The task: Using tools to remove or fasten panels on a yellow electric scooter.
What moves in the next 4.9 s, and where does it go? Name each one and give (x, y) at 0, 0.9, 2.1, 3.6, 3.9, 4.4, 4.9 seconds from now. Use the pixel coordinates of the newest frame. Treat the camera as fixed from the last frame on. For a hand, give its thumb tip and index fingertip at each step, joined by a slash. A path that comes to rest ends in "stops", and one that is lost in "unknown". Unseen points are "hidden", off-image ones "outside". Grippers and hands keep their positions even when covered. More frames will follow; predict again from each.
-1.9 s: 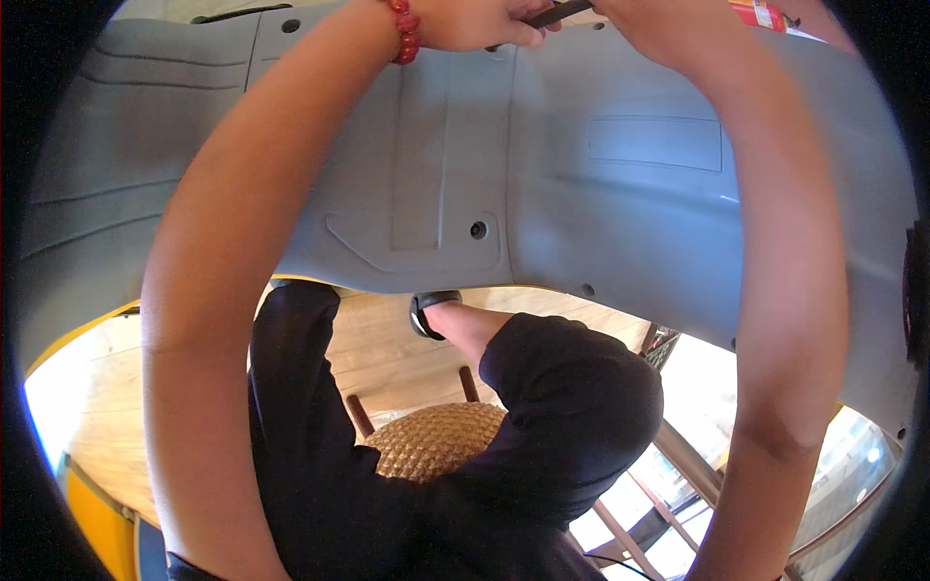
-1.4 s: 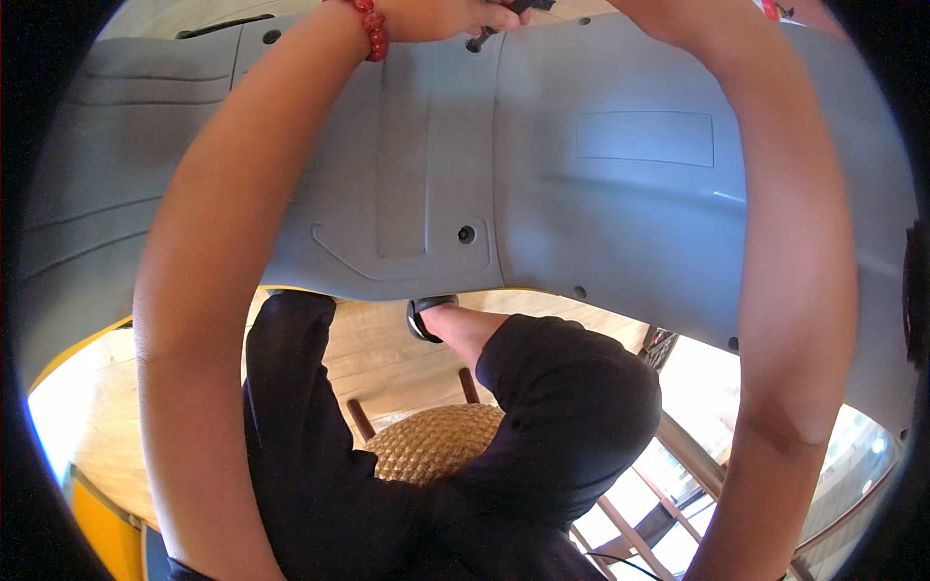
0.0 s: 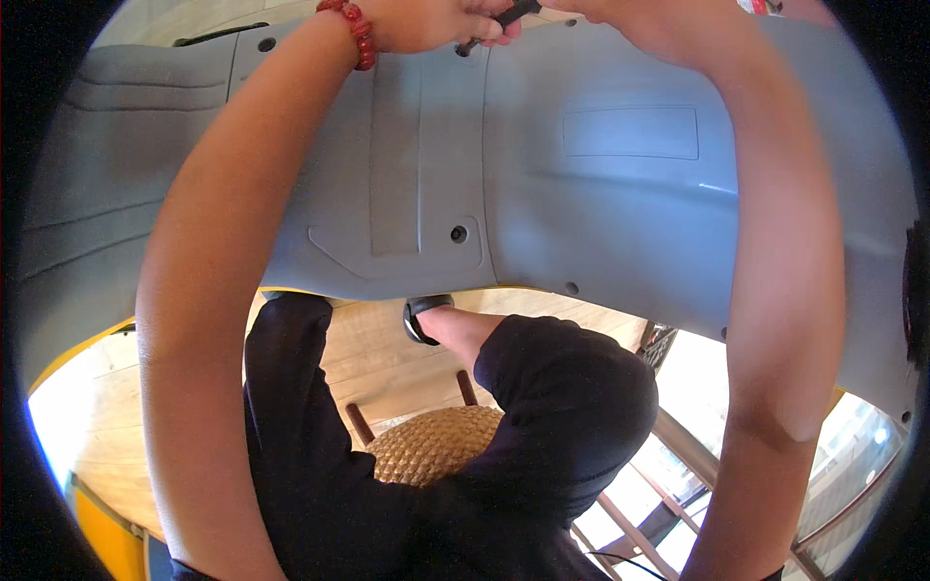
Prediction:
black-handled screwdriver tool: (511, 15) (525, 4) (508, 4) (526, 8) (529, 26) (530, 34) (609, 291)
left hand: (493, 29)/(499, 34) (494, 25)/(499, 29) (490, 32)/(489, 32) (505, 29)/(512, 23) (498, 46)/(508, 39) (505, 47)/(528, 31) (511, 32)/(477, 32)
right hand: outside outside outside outside outside/(570, 11) outside/(577, 12) (635, 271)/(647, 288)

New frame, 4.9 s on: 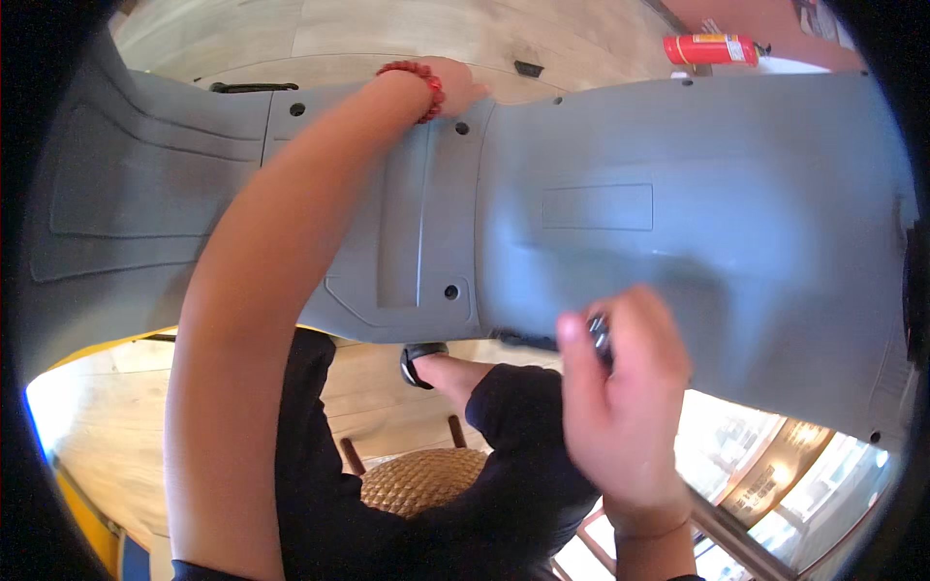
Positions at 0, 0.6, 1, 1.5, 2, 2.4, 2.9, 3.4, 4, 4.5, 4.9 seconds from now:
black-handled screwdriver tool: (552, 343) (574, 348) (573, 366) (572, 357) (568, 401) (528, 357) (429, 404) (461, 432) (485, 429) (481, 441) (478, 450)
left hand: (483, 88)/(455, 90) (456, 93)/(450, 92) (451, 125)/(447, 102) (418, 179)/(424, 138) (436, 208)/(427, 162) (423, 208)/(414, 161) (412, 423)/(388, 415) (425, 477)/(418, 471) (445, 482)/(435, 466) (441, 481)/(434, 463) (428, 467)/(420, 456)
right hand: (576, 321)/(593, 336) (595, 326)/(612, 337) (589, 312)/(617, 343) (601, 293)/(625, 332) (573, 344)/(597, 366) (517, 296)/(545, 324) (446, 22)/(427, 86) (410, 96)/(403, 134) (352, 124)/(362, 140) (364, 188)/(375, 137) (488, 394)/(504, 375)

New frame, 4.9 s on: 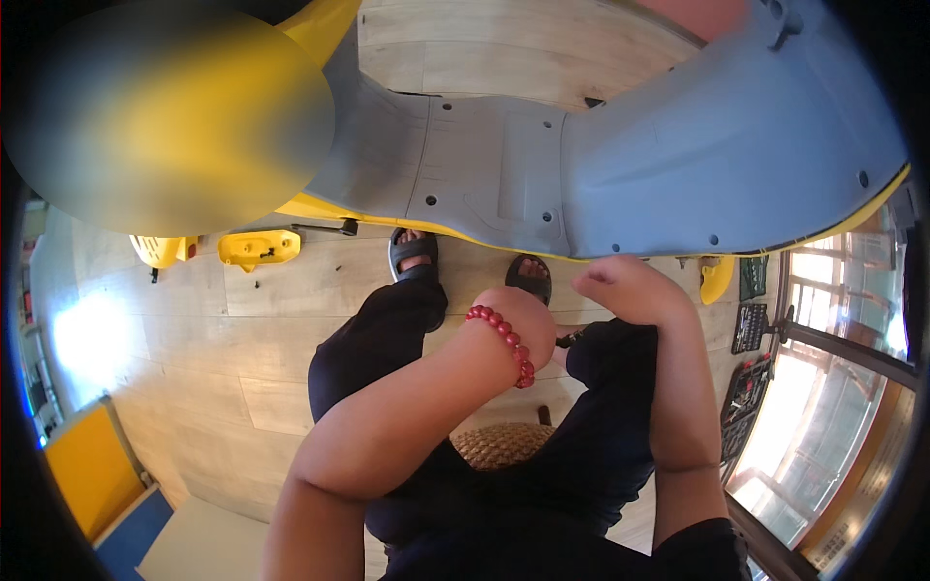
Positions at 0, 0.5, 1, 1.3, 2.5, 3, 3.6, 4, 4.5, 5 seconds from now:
black-handled screwdriver tool: (564, 341) (562, 301) (560, 257) (585, 223) (542, 155) (493, 160) (514, 146) (512, 150) (536, 144) (575, 164)
left hand: (520, 349)/(513, 347) (531, 317)/(515, 316) (543, 264)/(534, 254) (539, 189)/(541, 185) (560, 126)/(576, 129) (501, 125)/(514, 126) (527, 120)/(533, 125) (526, 123)/(529, 127) (545, 132)/(555, 128) (590, 165)/(593, 175)
right hand: (576, 287)/(588, 289) (548, 288)/(550, 296) (574, 254)/(582, 276) (595, 215)/(596, 254) (544, 178)/(517, 191) (498, 196)/(476, 208) (510, 185)/(497, 184) (517, 186)/(498, 188) (535, 183)/(518, 180) (571, 205)/(555, 202)

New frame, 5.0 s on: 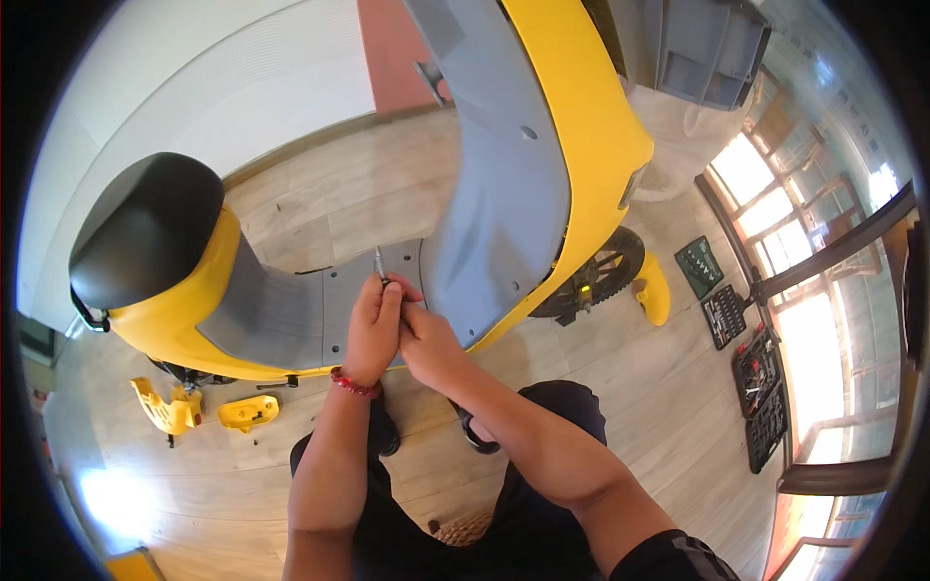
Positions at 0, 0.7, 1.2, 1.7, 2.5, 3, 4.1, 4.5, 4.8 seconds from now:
black-handled screwdriver tool: (387, 288) (449, 280) (442, 292) (449, 305) (454, 282) (482, 76) (564, 108) (547, 97) (510, 106)
left hand: (394, 284)/(404, 289) (461, 277)/(470, 280) (452, 296)/(458, 297) (455, 306)/(461, 307) (464, 286)/(469, 288) (511, 77)/(486, 52) (584, 126)/(514, 67) (572, 124)/(506, 71) (512, 98)/(484, 55)
right hand: (393, 318)/(392, 319) (604, 119)/(622, 74) outside outside outside outside outside (671, 104)/(667, 92) (642, 202)/(636, 184)

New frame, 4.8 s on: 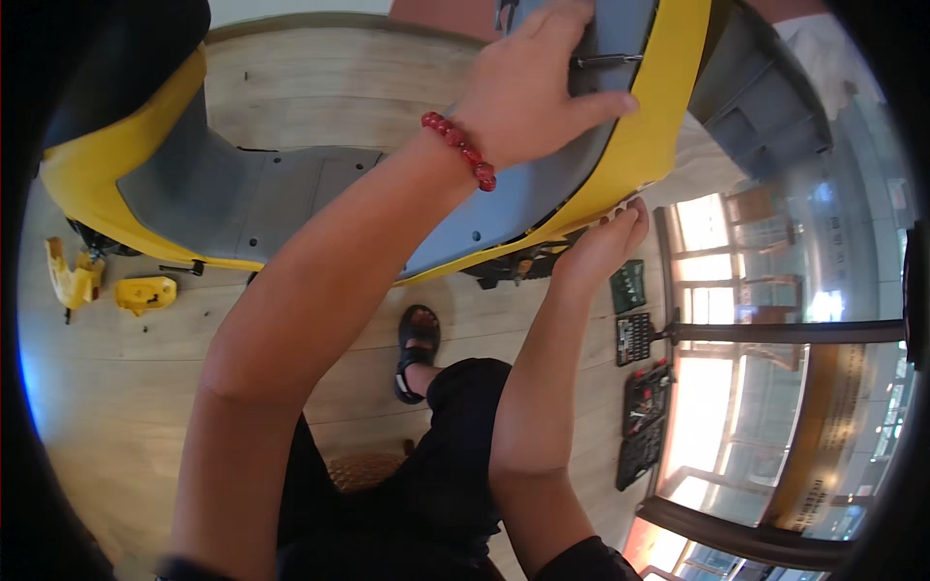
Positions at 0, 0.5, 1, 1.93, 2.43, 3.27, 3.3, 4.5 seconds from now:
black-handled screwdriver tool: (589, 62) (489, 145) (473, 129) (480, 160) (480, 152) hidden hidden (295, 293)
left hand: (596, 57)/(596, 4) (490, 134)/(491, 130) (484, 130)/(485, 114) (476, 157)/(487, 117) (473, 156)/(481, 117) (473, 145)/(480, 112) (472, 143)/(478, 111) (317, 292)/(320, 294)
right hand: (635, 212)/(633, 193) (632, 201)/(628, 185) (621, 211)/(626, 196) (603, 202)/(593, 183) (589, 210)/(591, 197) (598, 207)/(604, 182) (597, 207)/(604, 182) (558, 188)/(584, 190)

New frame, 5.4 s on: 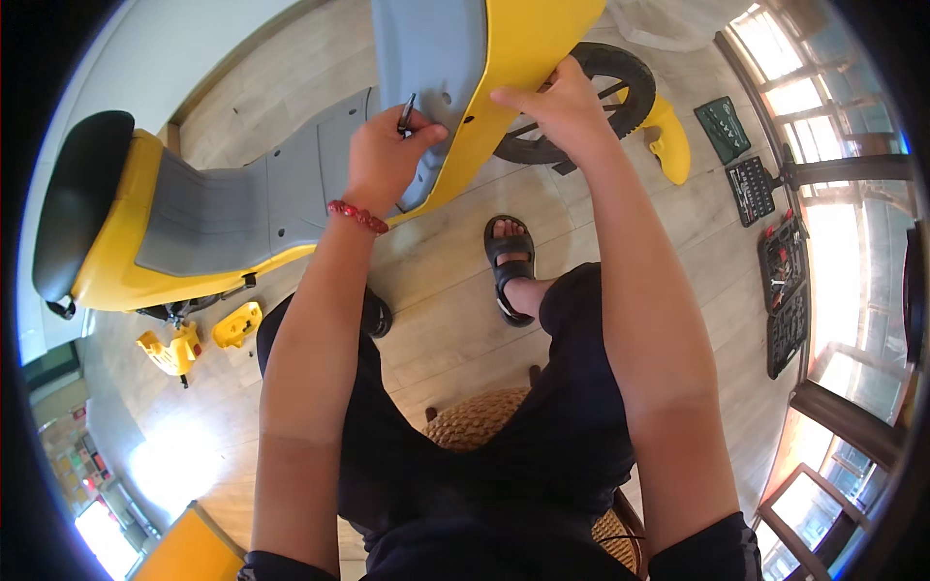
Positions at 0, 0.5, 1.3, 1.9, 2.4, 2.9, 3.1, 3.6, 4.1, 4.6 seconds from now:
black-handled screwdriver tool: (405, 121) (417, 123) (374, 255) (341, 279) (400, 274) (432, 240) (412, 224) (457, 175) (438, 168) (434, 164)
small black plastic cover: (564, 167) (564, 167) (564, 167) (557, 178) (587, 182) (496, 219) (461, 217) (464, 183) (439, 172) (416, 159)
left hand: (436, 127)/(425, 129) (444, 132)/(423, 137) (402, 262)/(397, 261) (363, 288)/(362, 282) (430, 284)/(425, 280) (477, 223)/(499, 193) (455, 215)/(464, 201) (481, 179)/(499, 172) (476, 179)/(479, 180) (469, 164)/(467, 163)
right hand: (495, 91)/(520, 61) (496, 92)/(528, 64) (580, 212)/(590, 213) (554, 180)/(571, 176) (581, 192)/(579, 188) (513, 212)/(508, 194) (483, 224)/(472, 195) (512, 176)/(497, 127) (487, 163)/(475, 104) (481, 165)/(476, 151)

